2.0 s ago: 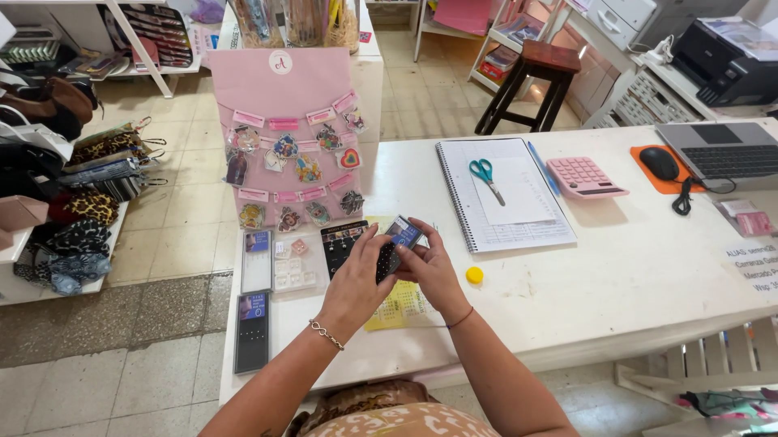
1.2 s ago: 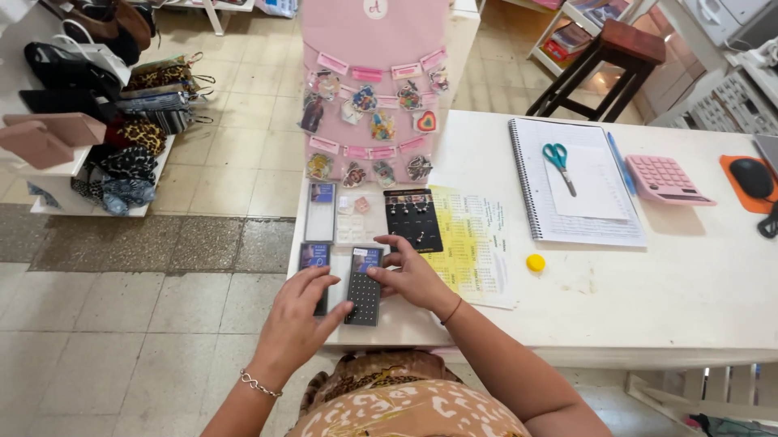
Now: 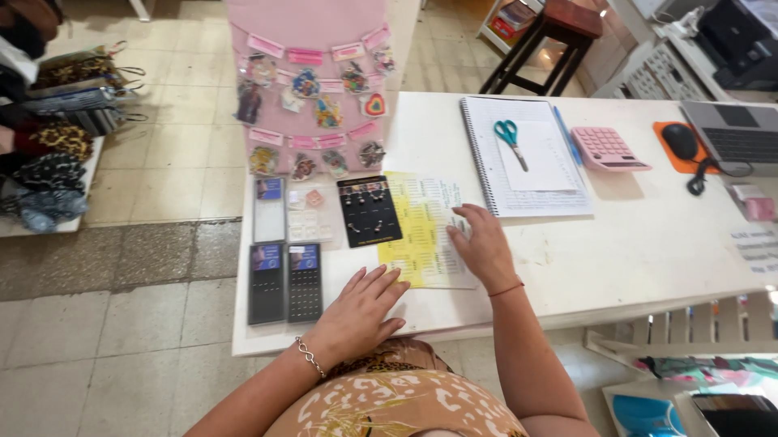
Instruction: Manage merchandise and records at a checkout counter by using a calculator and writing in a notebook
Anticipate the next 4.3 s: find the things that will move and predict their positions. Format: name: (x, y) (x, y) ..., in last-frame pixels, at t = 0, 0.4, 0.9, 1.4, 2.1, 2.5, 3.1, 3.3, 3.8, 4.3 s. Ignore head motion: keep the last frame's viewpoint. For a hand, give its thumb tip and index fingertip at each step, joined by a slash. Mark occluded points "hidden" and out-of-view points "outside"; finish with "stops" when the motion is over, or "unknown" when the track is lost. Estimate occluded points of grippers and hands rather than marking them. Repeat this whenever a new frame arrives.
yellow bottle cap: (494, 239) (494, 236) (454, 174) (436, 155) stops
stack of yellow calendar sheets: (423, 233) (423, 233) (423, 233) (423, 233) (446, 239) (488, 242) (457, 238) (453, 272) (408, 247) (371, 241)
left hand: (404, 325)/(409, 286) (431, 307)/(434, 272) (467, 289)/(465, 259) (434, 291)/(422, 258) (432, 292)/(419, 267) (433, 293)/(404, 244) (399, 266)/(402, 251) (418, 290)/(399, 241) (371, 283)/(372, 269) (348, 284)/(334, 274)
right hand: (450, 227)/(454, 208) (487, 242)/(492, 224) (453, 181)/(454, 165) (424, 181)/(428, 172) (432, 200)/(443, 178) (506, 203)/(510, 205) (480, 234)/(485, 221) (474, 263)/(473, 240) (456, 221)/(452, 180) (445, 220)/(444, 183)

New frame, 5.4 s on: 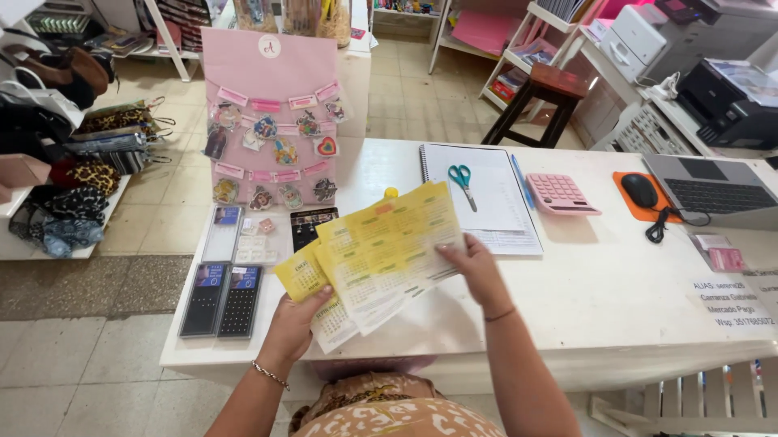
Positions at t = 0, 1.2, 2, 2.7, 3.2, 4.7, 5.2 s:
stack of yellow calendar sheets: (340, 277) (375, 281) (382, 320) (387, 319) (350, 304) (346, 284) (346, 284)
single yellow calendar sheet: (391, 252) (378, 280) (382, 319) (387, 318) (350, 303) (346, 284) (346, 284)
left hand: (330, 290)/(334, 278) (326, 299)/(324, 294) (337, 296)/(329, 271) (350, 287)/(323, 259) (337, 357)/(338, 307) (284, 436)/(275, 405) outside
right hand: (440, 248)/(440, 238) (417, 297)/(415, 285) (418, 328)/(413, 284) (427, 327)/(422, 288) (390, 318)/(391, 283) (312, 407)/(300, 391) outside

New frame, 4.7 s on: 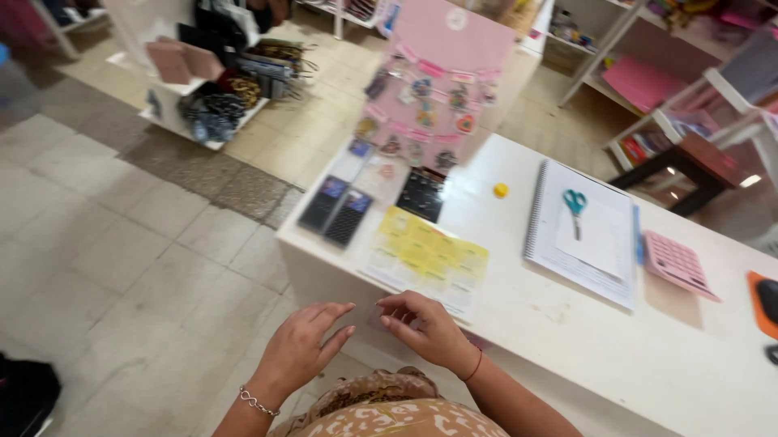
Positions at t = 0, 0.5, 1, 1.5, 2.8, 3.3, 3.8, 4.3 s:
left hand: (352, 332)/(352, 306) (64, 414)/(71, 380) outside outside outside outside outside outside
right hand: (385, 320)/(378, 305) (76, 398)/(75, 382) outside outside outside outside outside outside

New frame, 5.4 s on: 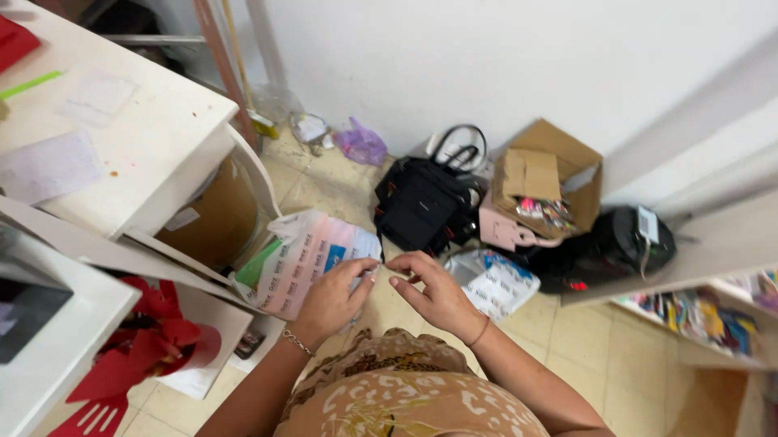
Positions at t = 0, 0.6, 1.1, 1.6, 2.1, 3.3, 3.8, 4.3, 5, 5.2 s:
left hand: (373, 276)/(378, 262) (393, 163)/(385, 160) (406, 134)/(395, 132) (403, 85)/(394, 85) outside outside outside outside outside outside
right hand: (393, 281)/(388, 266) (408, 158)/(398, 151) (432, 109)/(422, 104) (423, 74)/(414, 72) outside outside outside outside outside outside

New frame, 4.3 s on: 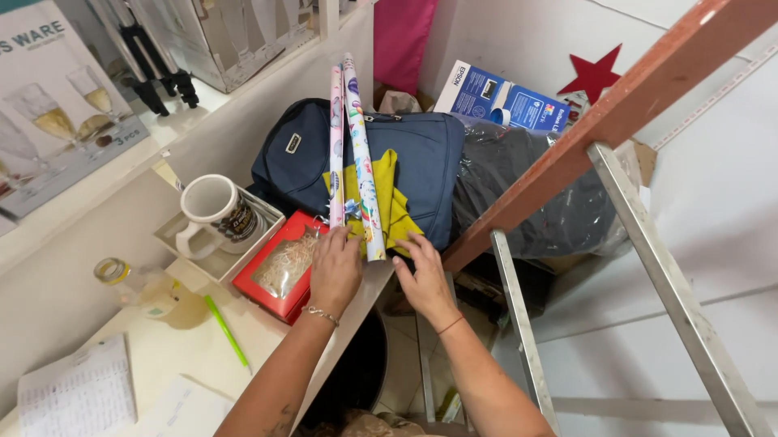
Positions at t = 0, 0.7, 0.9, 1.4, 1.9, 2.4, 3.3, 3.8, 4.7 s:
yellow-green cloth: (379, 204) (401, 174) (431, 149) (252, 346) outside outside outside hidden hidden
small light blue bow: (353, 209) (351, 182) (347, 177) (208, 340) outside outside outside hidden hidden
neon green pen: (227, 333) (227, 333) (227, 333) (227, 333) (227, 333) (224, 344) outside outside hidden
left hand: (358, 249)/(360, 238) (356, 216)/(349, 187) (356, 216)/(342, 183) (252, 387)/(200, 348) outside outside outside unknown
right hand: (395, 257)/(396, 239) (409, 202)/(410, 189) (417, 197)/(418, 175) (267, 388)/(261, 358) (178, 431)/(183, 402) (233, 385)/(254, 381) outside outside unknown

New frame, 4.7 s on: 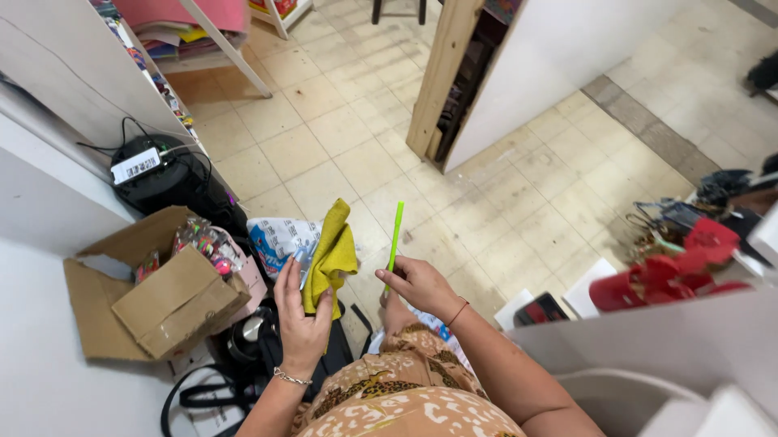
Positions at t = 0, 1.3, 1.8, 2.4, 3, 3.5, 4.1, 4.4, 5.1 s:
yellow-green cloth: (331, 255) outside outside outside outside outside outside outside outside
small light blue bow: (301, 255) outside outside outside outside outside outside outside outside
neon green pen: (395, 243) outside outside outside outside outside outside outside outside
left hand: (323, 292)/(297, 262) outside outside outside outside outside outside outside outside
right hand: (378, 273)/(393, 284) outside outside outside outside outside outside outside outside

